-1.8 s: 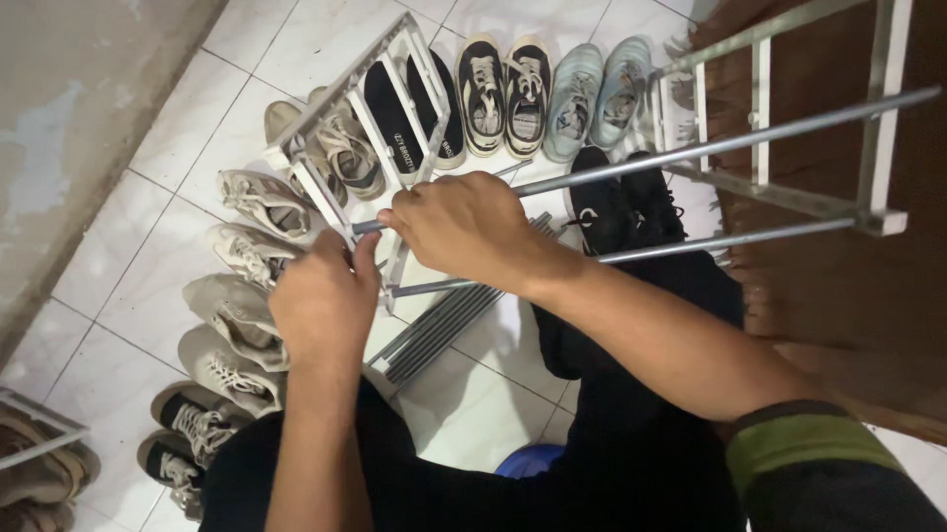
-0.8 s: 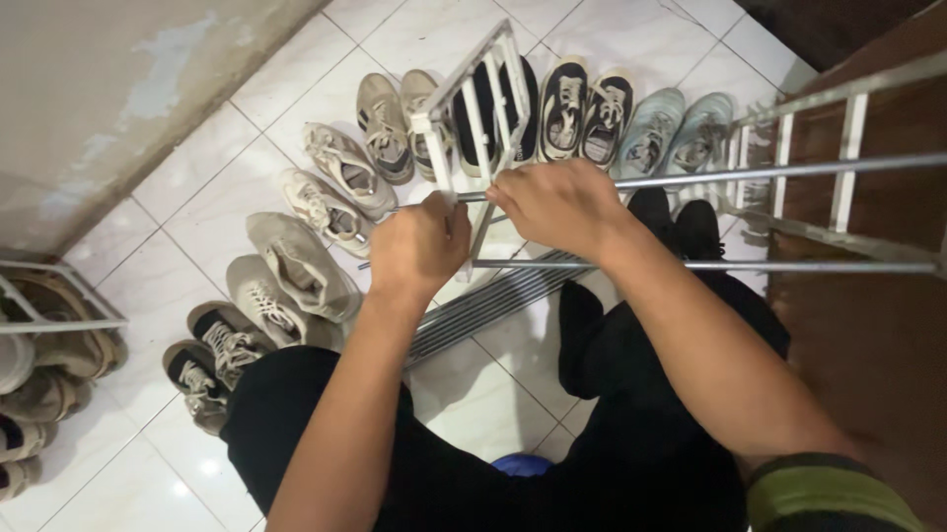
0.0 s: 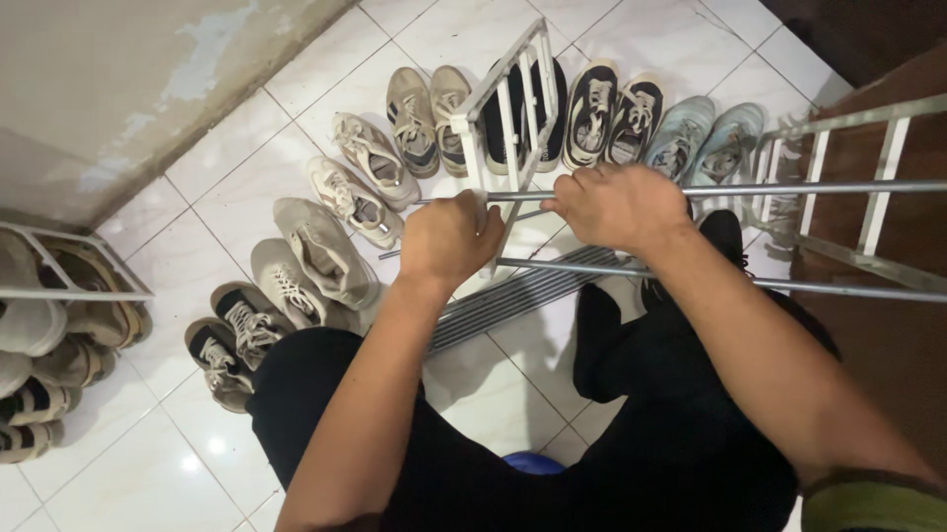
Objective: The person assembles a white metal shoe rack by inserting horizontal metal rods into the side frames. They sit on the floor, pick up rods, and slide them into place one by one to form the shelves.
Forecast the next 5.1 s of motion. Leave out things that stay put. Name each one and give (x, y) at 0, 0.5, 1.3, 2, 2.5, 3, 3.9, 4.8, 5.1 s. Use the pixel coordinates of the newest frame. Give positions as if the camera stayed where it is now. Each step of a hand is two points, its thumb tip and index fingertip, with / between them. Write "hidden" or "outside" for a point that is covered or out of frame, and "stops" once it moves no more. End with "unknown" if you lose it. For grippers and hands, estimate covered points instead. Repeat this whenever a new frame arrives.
white shoe rack frame: (710, 214) (702, 218) (721, 194) (683, 194) (668, 239) (671, 235) (668, 248) (654, 247) (663, 238)
gray metal rod: (718, 191) (706, 199) (740, 157) (712, 181) (703, 242) (700, 234) (679, 253) (671, 260) (683, 251)
left hand: (498, 211)/(472, 222) (485, 220)/(465, 232) (499, 175)/(473, 178) (497, 175)/(430, 105) (726, 275)/(758, 223) (739, 235)/(764, 203) (721, 251)/(740, 222) (720, 263)/(737, 229) (695, 260)/(700, 206)
right hand: (546, 202)/(583, 200) (529, 214)/(557, 218) (809, 168)/(888, 127) (920, 241)/outside (839, 204)/(847, 195) (867, 210)/(848, 213) (853, 209)/(841, 213) (837, 210)/(846, 202) (862, 198)/(868, 192)

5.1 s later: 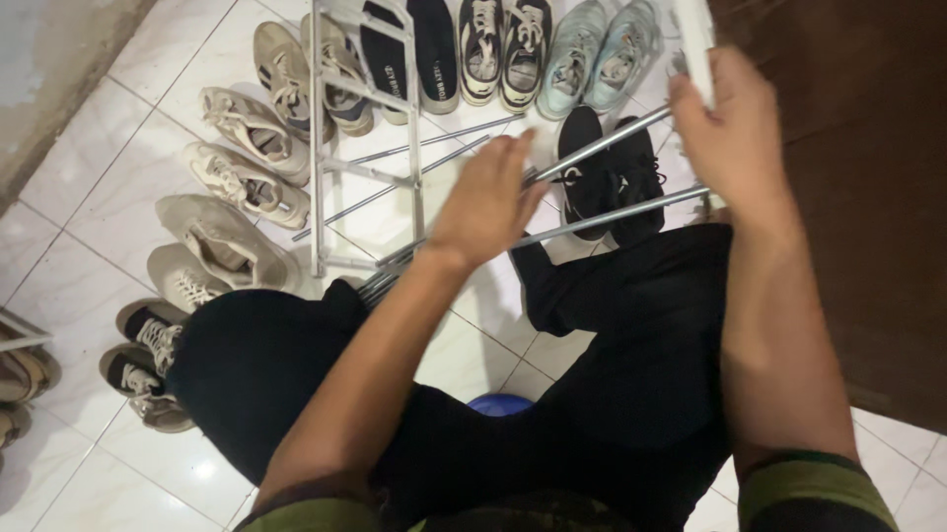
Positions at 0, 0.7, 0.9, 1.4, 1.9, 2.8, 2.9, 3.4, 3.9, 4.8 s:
white shoe rack frame: (518, 170) (565, 128) (559, 120) (539, 121) (507, 133) (492, 131) (490, 132) (485, 131) (459, 122) (468, 122)
gray metal rod: (540, 179) (559, 142) (560, 135) (538, 115) (507, 125) (494, 124) (492, 125) (484, 126) (460, 100) (474, 108)
left hand: (543, 185)/(528, 129) (353, 192)/(363, 192) (379, 187)/(389, 200) (270, 121)/(290, 125) (240, 134)/(245, 124) (289, 160)/(219, 142) (284, 162)/(215, 143) (269, 182)/(211, 171) (261, 168)/(212, 163) (271, 177)/(202, 171)
right hand: (681, 84)/(687, 77) (736, 61)/(739, 69) (744, 66)/(739, 74) (800, 73)/(800, 83) (772, 75)/(790, 80) (678, 56)/(745, 12) (701, 61)/(755, 6) (693, 51)/outside (606, 41)/outside (626, 38)/outside

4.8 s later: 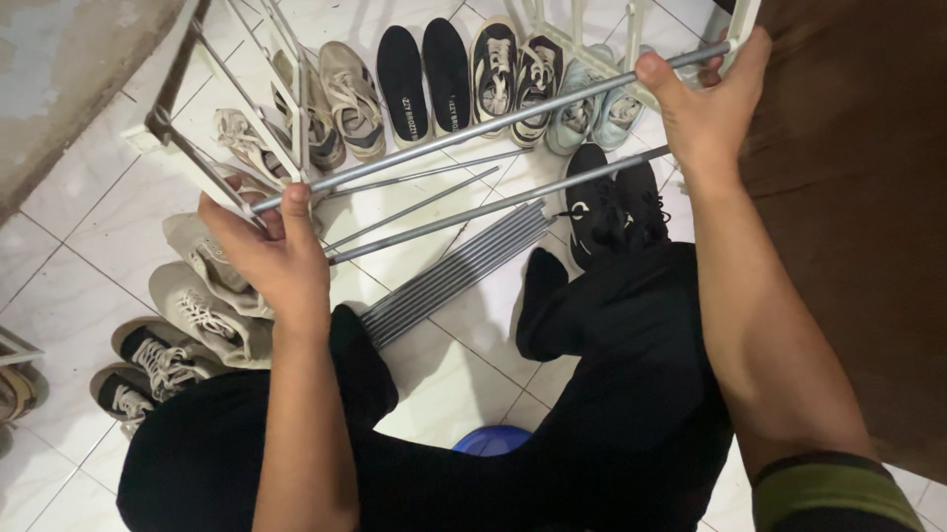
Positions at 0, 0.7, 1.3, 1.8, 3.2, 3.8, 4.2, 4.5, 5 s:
white shoe rack frame: (481, 140) (491, 141) (489, 143) (479, 141) (438, 152) (413, 138) (413, 138) (413, 138) (439, 118)
gray metal rod: (488, 127) (500, 124) (493, 124) (478, 136) (447, 174) (462, 172) stops
gray metal rod: (405, 211) (405, 211) (405, 211) (405, 211) (405, 211) (405, 211) (402, 232) (423, 244) (490, 231)
left hand: (295, 186)/(225, 176) (298, 184)/(229, 172) (323, 180)/(236, 174) (320, 184)/(247, 176) (348, 249)/(298, 214) (345, 292)/(325, 267) (340, 297)/(320, 270) (328, 293)/(310, 273) (338, 224)/(297, 192)
right hand: (645, 71)/(719, 27) (647, 83)/(715, 38) (653, 92)/(697, 40) (629, 100)/(672, 69) (430, 266)/(436, 253) (403, 260)/(393, 233) (398, 247)/(385, 228) (413, 249)/(410, 244) (493, 240)/(479, 230)

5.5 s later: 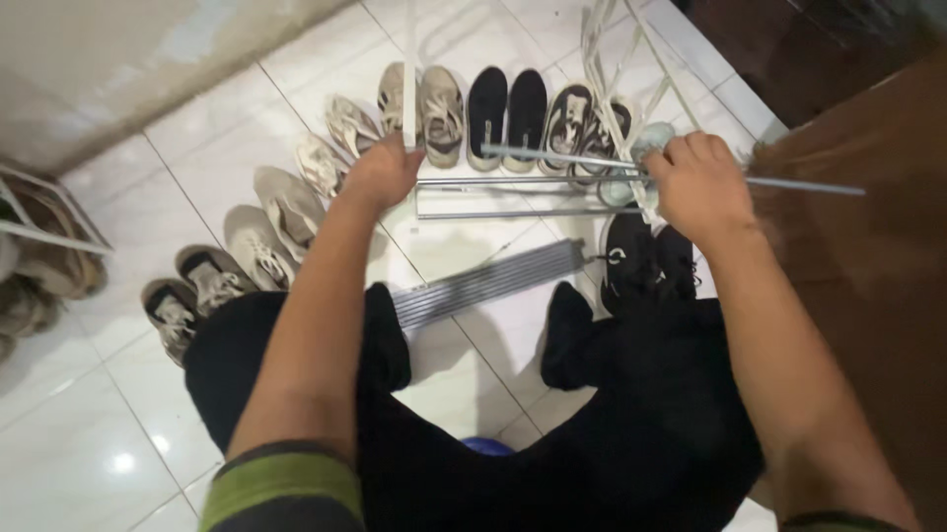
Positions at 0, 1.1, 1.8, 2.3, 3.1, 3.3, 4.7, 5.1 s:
white shoe rack frame: (540, 140) (535, 154) stops
gray metal rod: (540, 180) (521, 211) (519, 210) (520, 211) (525, 215) stops
gray metal rod: (673, 171) (589, 175) (585, 187) (580, 184) (581, 177) (584, 178) (591, 166) (577, 172)
left hand: (421, 152)/(399, 151) (378, 121)/(361, 102) (383, 119)/(363, 100) (382, 117)/(362, 98) (383, 119)/(365, 103) (384, 119)/(366, 103) (399, 129)/(376, 104) (393, 124)/(376, 98)
right hand: (665, 182)/(652, 166) (566, 156)/(566, 150) (556, 171)/(557, 162) (558, 170)/(558, 162) (562, 167)/(561, 156) (562, 165)/(563, 155) (545, 156)/(556, 149) (546, 159)/(557, 171)

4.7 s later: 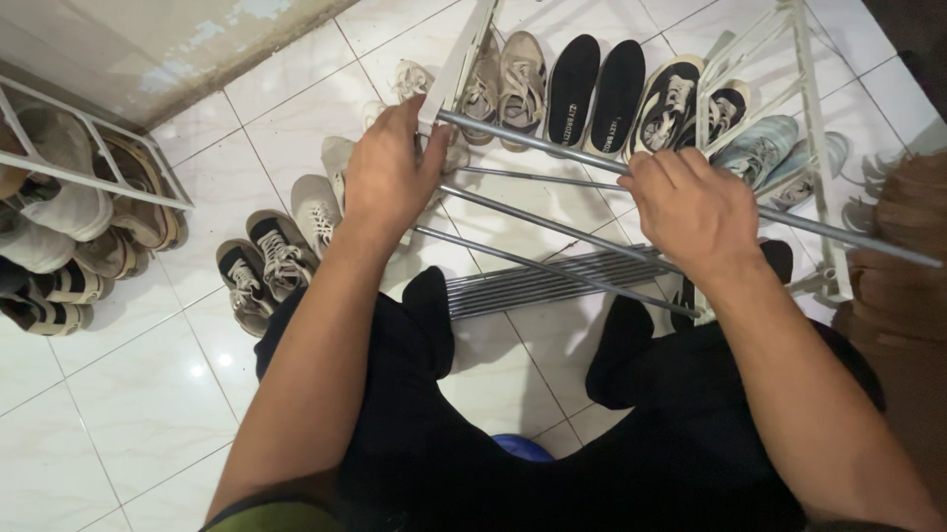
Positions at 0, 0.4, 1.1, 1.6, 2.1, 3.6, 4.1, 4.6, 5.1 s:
white shoe rack frame: (614, 185) (617, 181) (618, 175) (604, 175) (663, 176) (658, 179) (685, 176) (680, 175) (680, 183)
gray metal rod: (589, 239) (588, 241) (591, 237) (578, 234) (640, 219) (636, 237) (669, 225) (650, 228) (662, 224)
gray metal rod: (681, 186) (659, 185) (665, 175) (634, 183) (707, 143) (696, 178) (723, 170) (717, 179) (727, 157)
left hand: (446, 132)/(422, 97) (439, 126)/(422, 92) (439, 113)/(421, 81) (426, 108)/(408, 76) (472, 116)/(454, 83) (503, 131)/(467, 113) (515, 119)/(491, 101) (509, 135)/(488, 118) (496, 143)/(482, 110)
right hand: (623, 179)/(639, 174) (624, 178)/(635, 190) (590, 158)/(609, 153) (574, 147)/(591, 172) (606, 136)/(637, 128) (576, 137)/(599, 157) (590, 129)/(620, 139) (584, 150)/(598, 138) (575, 134)/(598, 140)

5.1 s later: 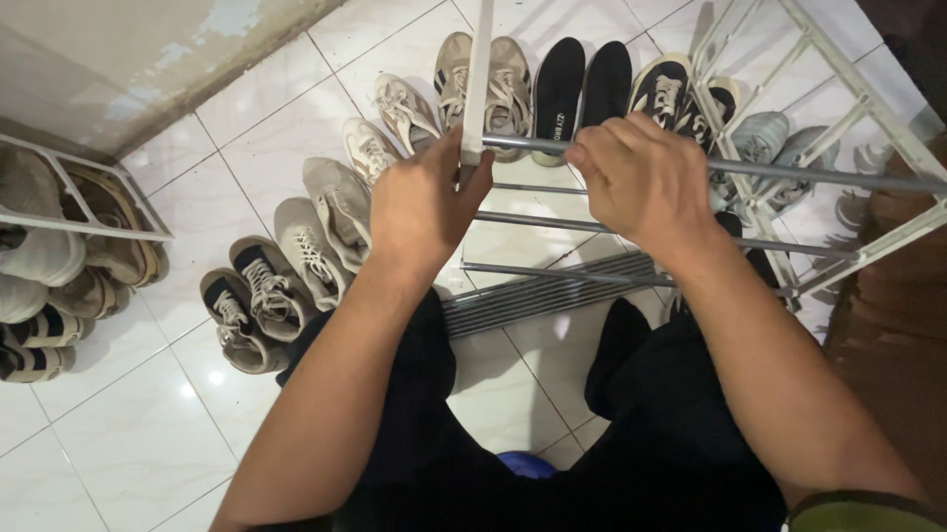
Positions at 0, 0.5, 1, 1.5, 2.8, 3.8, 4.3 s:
white shoe rack frame: (673, 192) (675, 192) (680, 187) (665, 186) (666, 196) (638, 180) (647, 177)
gray metal rod: (658, 233) (654, 246) (651, 237) (642, 234) (654, 236) (635, 229) (633, 234)
gray metal rod: (718, 164) (704, 182) (702, 176) (706, 174) (707, 175) (673, 153) (690, 156)
left hand: (487, 162)/(469, 131) (493, 160)/(469, 124) (491, 152)/(466, 120) (482, 144)/(454, 122) (482, 162)/(474, 118) (441, 118)/(413, 101) (436, 125)/(410, 102)
right hand: (565, 149)/(588, 153) (564, 168)/(578, 155) (554, 152)/(566, 156) (530, 153)/(551, 135) (545, 131)/(567, 149) (598, 145)/(630, 153) (621, 163)/(649, 136)

